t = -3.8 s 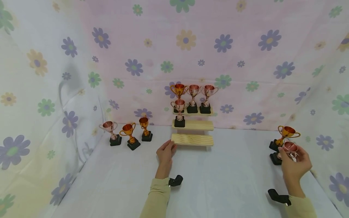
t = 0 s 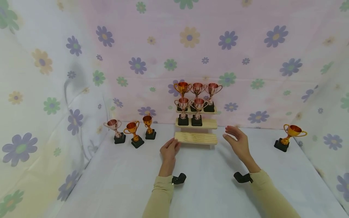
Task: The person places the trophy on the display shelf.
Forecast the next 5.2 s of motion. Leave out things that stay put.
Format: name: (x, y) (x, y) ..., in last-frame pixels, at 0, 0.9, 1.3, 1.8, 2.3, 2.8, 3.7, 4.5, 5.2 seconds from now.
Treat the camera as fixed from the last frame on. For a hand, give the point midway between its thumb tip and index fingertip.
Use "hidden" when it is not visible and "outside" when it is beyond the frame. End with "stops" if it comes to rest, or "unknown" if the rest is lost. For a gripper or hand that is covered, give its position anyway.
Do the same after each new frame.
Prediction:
gold trophy with black base: (288, 137) (288, 137) (288, 137) (290, 139) (282, 142) (255, 142) (223, 123) (213, 114) (213, 114)
right hand: (222, 130) (292, 135) (295, 132) (288, 130) (279, 134) (253, 135) (222, 116) (211, 106) (209, 105)

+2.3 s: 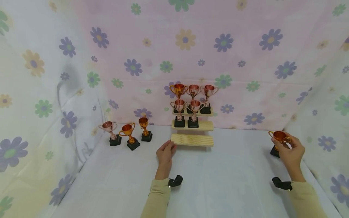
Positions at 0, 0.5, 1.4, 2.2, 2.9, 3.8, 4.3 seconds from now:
gold trophy with black base: (278, 144) (251, 144) (219, 125) (210, 116) stops
left hand: (169, 141) (169, 141) (169, 141) (169, 141) (169, 141) (145, 144) (122, 134)
right hand: (274, 136) (248, 137) (218, 118) (207, 108) (206, 107) (209, 138) (207, 142)

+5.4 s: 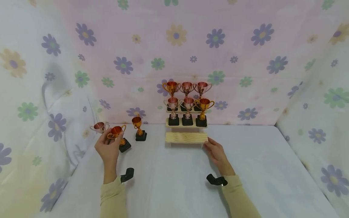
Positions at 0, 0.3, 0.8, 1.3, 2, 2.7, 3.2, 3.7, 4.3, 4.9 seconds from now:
gold trophy with black base: (121, 139) (126, 137) (164, 134) (189, 131) (199, 129) stops
left hand: (114, 130) (120, 130) (160, 128) (187, 123) (196, 120) (200, 119) (196, 122) (184, 132) (147, 140) (132, 126)

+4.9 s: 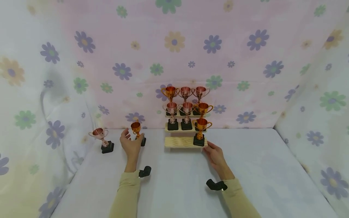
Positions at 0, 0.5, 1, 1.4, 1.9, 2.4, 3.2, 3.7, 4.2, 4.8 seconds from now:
gold trophy with black base: (138, 133) (139, 134) (141, 137) (145, 136) (167, 133) (182, 131) (185, 131) stops
left hand: (131, 131) (133, 128) (134, 130) (137, 130) (160, 127) (178, 124) (181, 124) (181, 125) (166, 132) (126, 143)

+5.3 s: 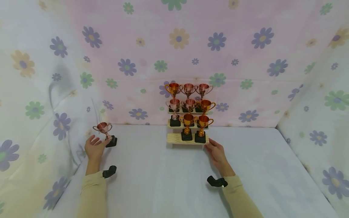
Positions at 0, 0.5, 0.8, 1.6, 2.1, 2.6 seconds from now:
rose-gold trophy with black base: (107, 134) (107, 135) (108, 135) (128, 133) (163, 130) (172, 129)
left hand: (99, 137) (99, 127) (103, 127) (123, 126) (159, 123) (170, 122)

